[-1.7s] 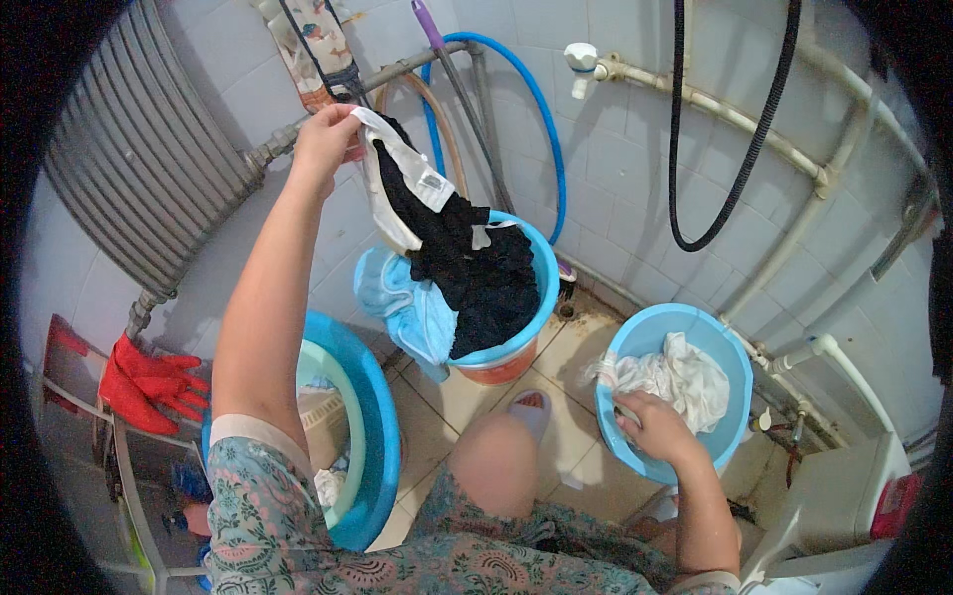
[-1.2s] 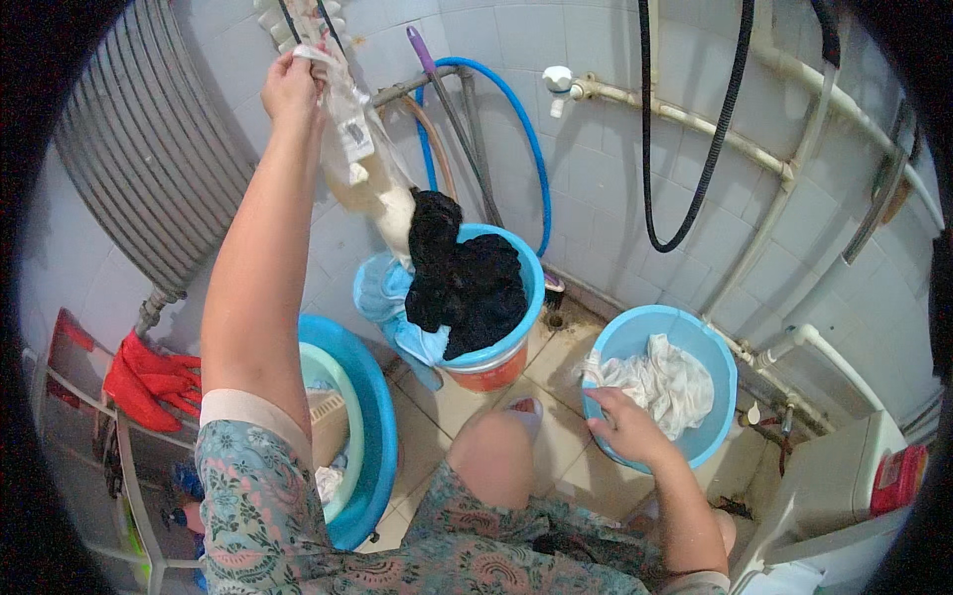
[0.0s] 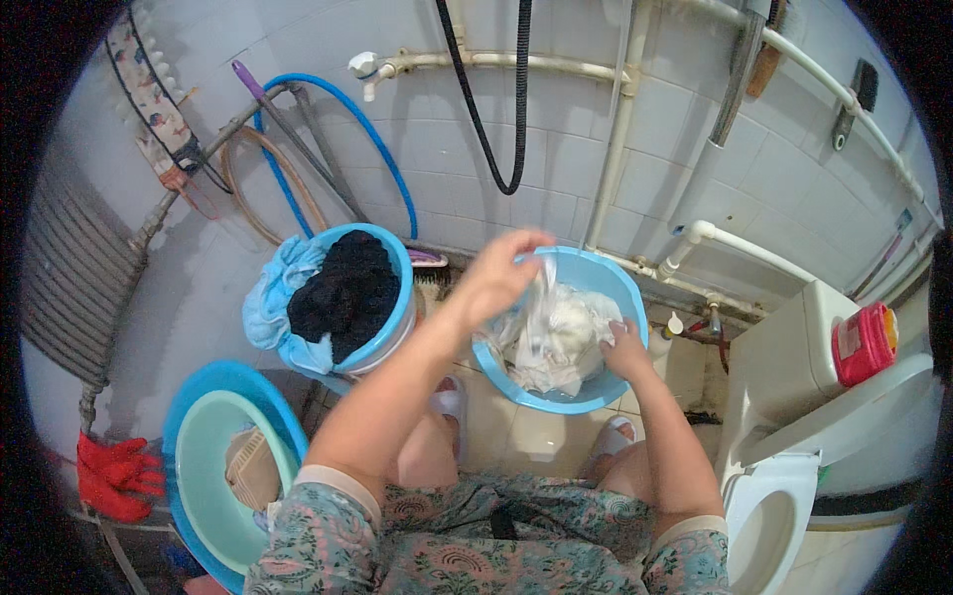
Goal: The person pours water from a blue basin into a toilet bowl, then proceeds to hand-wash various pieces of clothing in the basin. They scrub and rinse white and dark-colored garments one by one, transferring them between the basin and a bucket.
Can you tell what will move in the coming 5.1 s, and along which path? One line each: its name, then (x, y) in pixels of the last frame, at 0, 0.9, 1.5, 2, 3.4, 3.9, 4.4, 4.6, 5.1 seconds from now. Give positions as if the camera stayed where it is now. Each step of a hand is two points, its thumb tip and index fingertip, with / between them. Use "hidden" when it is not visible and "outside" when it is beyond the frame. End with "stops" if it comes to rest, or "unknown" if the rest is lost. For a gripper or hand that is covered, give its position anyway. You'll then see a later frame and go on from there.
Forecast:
white padded bra: (557, 320) (566, 332) (551, 336) (566, 307) (576, 336) (586, 328) (600, 332) (609, 338) (586, 335)
crumpled white garment: (542, 363) (542, 363) (579, 334) (552, 357) stops
left hand: (535, 254)/(543, 235) (476, 262)/(481, 252) (483, 263)/(488, 254) (490, 263)/(496, 255) (546, 300)/(552, 290) (535, 283)/(542, 275) (523, 287)/(530, 280) (518, 283)/(525, 277) (532, 289)/(540, 282)
right hand: (596, 343)/(611, 319) (567, 324)/(571, 317) (488, 344)/(503, 325) (582, 335)/(585, 313) (562, 363)/(567, 331) (575, 317)/(588, 304) (548, 359)/(556, 328) (565, 333)/(573, 325) (559, 360)/(558, 333)

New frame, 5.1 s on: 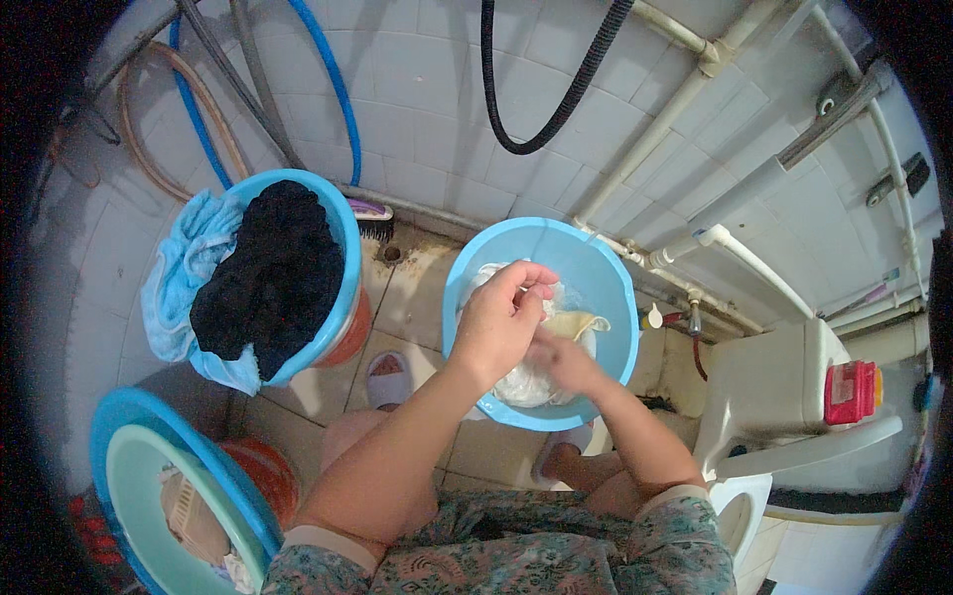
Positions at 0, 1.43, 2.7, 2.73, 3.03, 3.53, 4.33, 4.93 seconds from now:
white padded bra: (570, 330) (624, 300) (557, 292) (543, 284) (550, 264) (572, 269) (633, 314) (599, 306)
left hand: (538, 291)/(548, 282) (581, 310)/(596, 259) (535, 249)/(552, 249) (529, 243)/(551, 244) (514, 243)/(550, 226) (521, 274)/(546, 235) (558, 310)/(554, 279) (580, 278)/(600, 276)
right hand: (537, 358)/(535, 323) (647, 314)/(642, 286) (631, 290)/(645, 272) (631, 292)/(644, 274) (582, 323)/(576, 291) (642, 288)/(633, 279) (699, 307)/(669, 261) (645, 285)/(626, 264)

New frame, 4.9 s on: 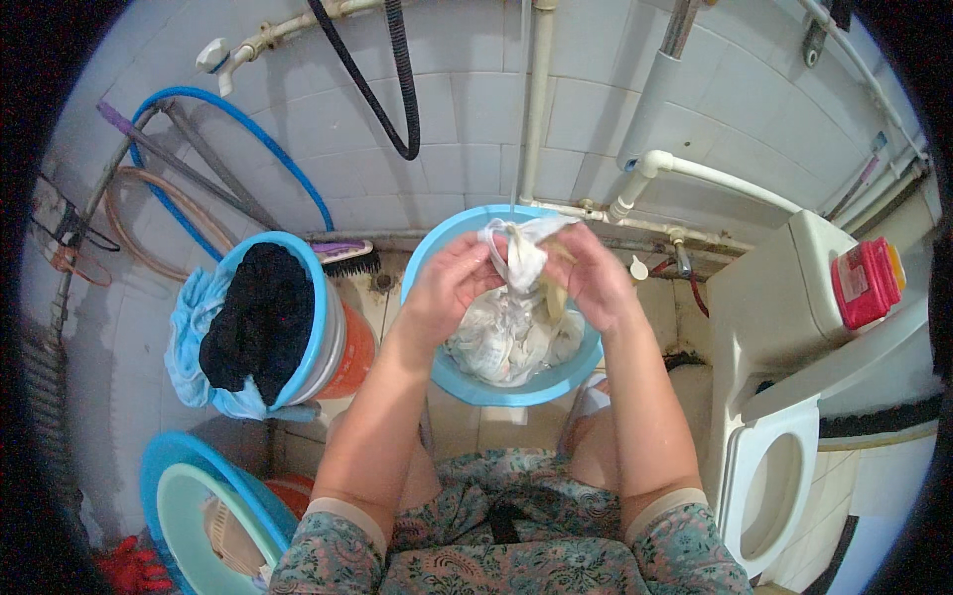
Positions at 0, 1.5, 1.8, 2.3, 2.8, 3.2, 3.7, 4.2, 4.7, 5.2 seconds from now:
white padded bra: (524, 268) (508, 285) (524, 301) (542, 301) (488, 297) (511, 284) (533, 290) (515, 326) (514, 321) (506, 317)
left hand: (479, 246)/(505, 238) (465, 232)/(458, 193) (519, 278)/(516, 240) (531, 301)/(526, 274) (457, 231)/(477, 239) (441, 261)/(427, 263) (532, 313)/(526, 291) (522, 292)/(519, 288) (434, 226)/(469, 240) (441, 235)/(471, 254)
right hand: (573, 234)/(556, 221) (513, 298)/(500, 302) (551, 245)/(524, 254) (536, 248)/(510, 242) (521, 321)/(526, 305) (541, 286)/(529, 266) (550, 287)/(536, 272) (538, 301)/(538, 286) (542, 279)/(527, 277) (553, 275)/(526, 276)

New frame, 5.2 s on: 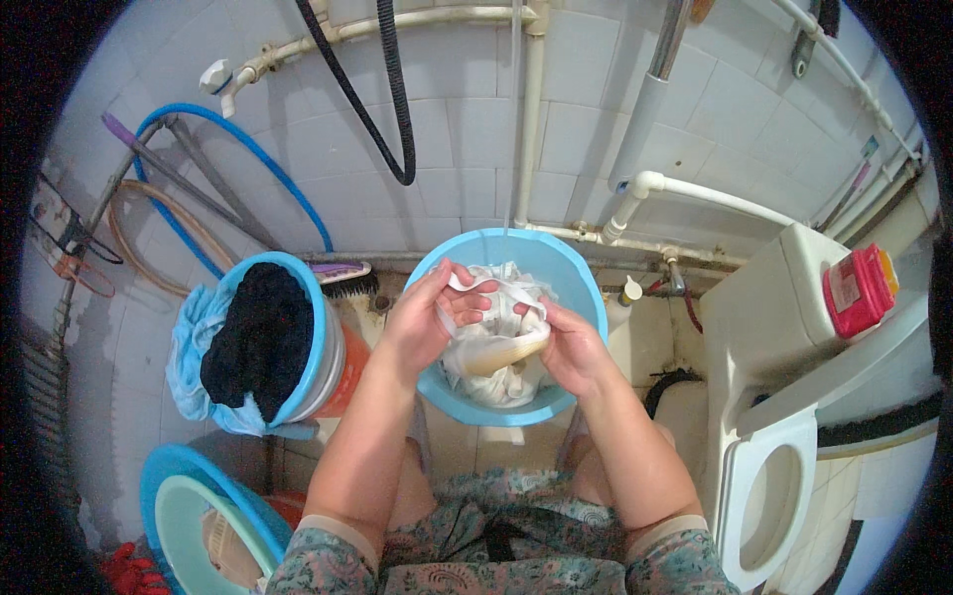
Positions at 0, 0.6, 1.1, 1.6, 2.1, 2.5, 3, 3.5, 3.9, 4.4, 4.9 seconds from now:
white padded bra: (499, 339) (510, 352) (499, 339) (503, 343) (503, 347) (502, 351) (501, 354) (501, 356) (503, 358) (494, 354) (541, 328)
left hand: (435, 260)/(465, 278) (514, 324)/(517, 305) (495, 303)/(501, 296) (497, 309)/(501, 303) (502, 313)/(502, 309) (501, 317)/(501, 310) (501, 319)/(501, 311) (499, 324)/(498, 317) (496, 328)/(493, 317) (496, 317)/(497, 308) (503, 325)/(499, 297)
right hand: (544, 298)/(518, 299) (525, 306)/(511, 306) (522, 312)/(510, 298) (523, 311)/(517, 305) (520, 313)/(513, 311) (521, 316)/(514, 315) (522, 317)/(514, 318) (519, 320)/(510, 323) (510, 332)/(511, 328) (501, 339)/(501, 333) (608, 258)/(597, 276)

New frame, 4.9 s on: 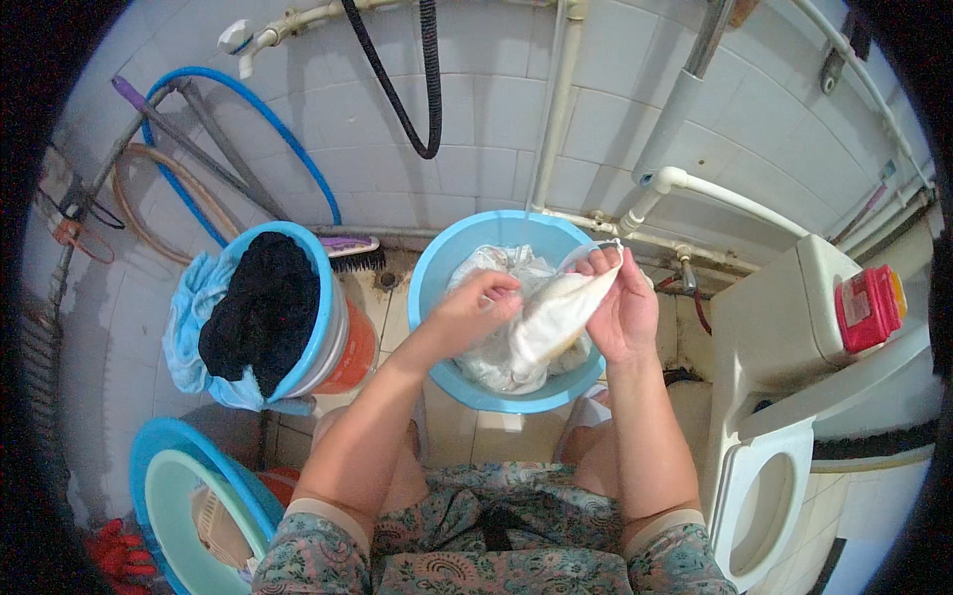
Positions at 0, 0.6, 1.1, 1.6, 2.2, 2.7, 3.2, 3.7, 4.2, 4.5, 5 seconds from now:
white padded bra: (557, 315) (538, 294) (510, 299) (528, 309) (541, 281) (525, 260) (518, 245) (528, 266) (526, 248) (536, 245) (546, 312)
left hand: (518, 310)/(514, 281) (519, 285)/(525, 282) (512, 274)/(514, 277) (465, 260)/(460, 243) (506, 259)/(523, 249) (496, 229)/(505, 215) (500, 218)/(498, 201) (502, 286)/(511, 247) (518, 226)/(521, 219) (494, 236)/(478, 211) (500, 264)/(494, 244)
right hand: (630, 249)/(619, 266) (594, 254)/(572, 251) (502, 338)/(514, 277) (581, 273)/(539, 277) (585, 270)/(565, 256) (555, 250)/(546, 230) (543, 233)/(533, 233) (555, 238)/(536, 240) (531, 293)/(530, 229) (540, 269)/(575, 225) (541, 339)/(547, 324)

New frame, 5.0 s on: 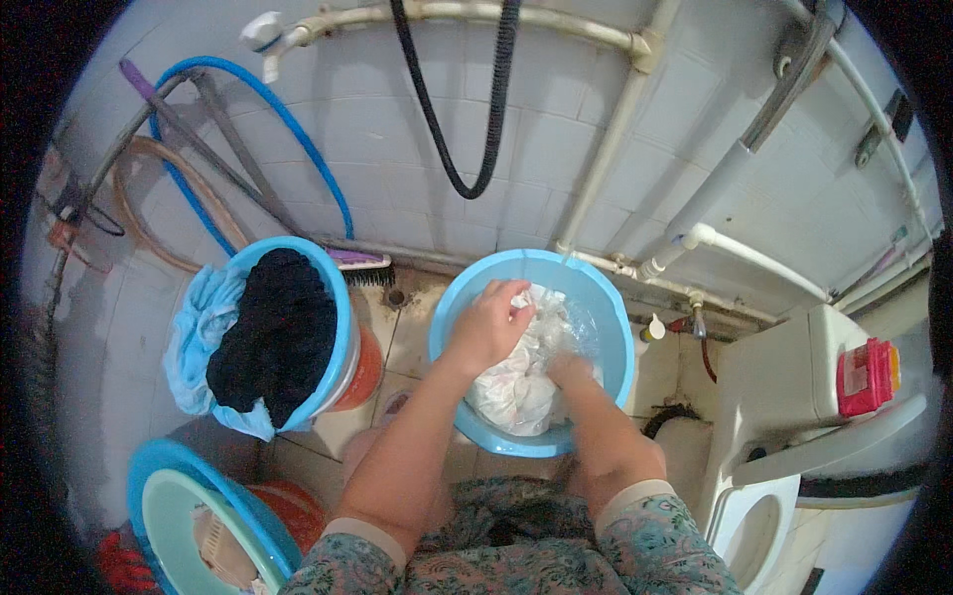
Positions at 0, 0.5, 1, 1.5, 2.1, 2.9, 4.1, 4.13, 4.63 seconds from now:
white padded bra: (557, 345) (546, 307) (539, 310) (546, 314) (532, 339) (563, 356) (554, 332) (553, 332) (561, 335)
crumpled white garment: (517, 381) (517, 381) (517, 381) (517, 381) (517, 381) (525, 370) (526, 375) (524, 376) (530, 364)
left hand: (530, 312)/(524, 288) (489, 288)/(544, 295) (512, 278)/(535, 274) (505, 277)/(549, 292) (519, 313)/(537, 314) (502, 311)/(509, 308) (490, 312)/(490, 310) (492, 310)/(491, 307) (510, 314)/(512, 313)
right hand: (551, 373)/(556, 356) (568, 322)/(557, 317) (580, 304)/(540, 309) (567, 308)/(559, 302) (542, 309)/(550, 318) (574, 342)/(580, 342) (573, 330)/(596, 317) (566, 342)/(586, 324) (572, 336)/(581, 325)

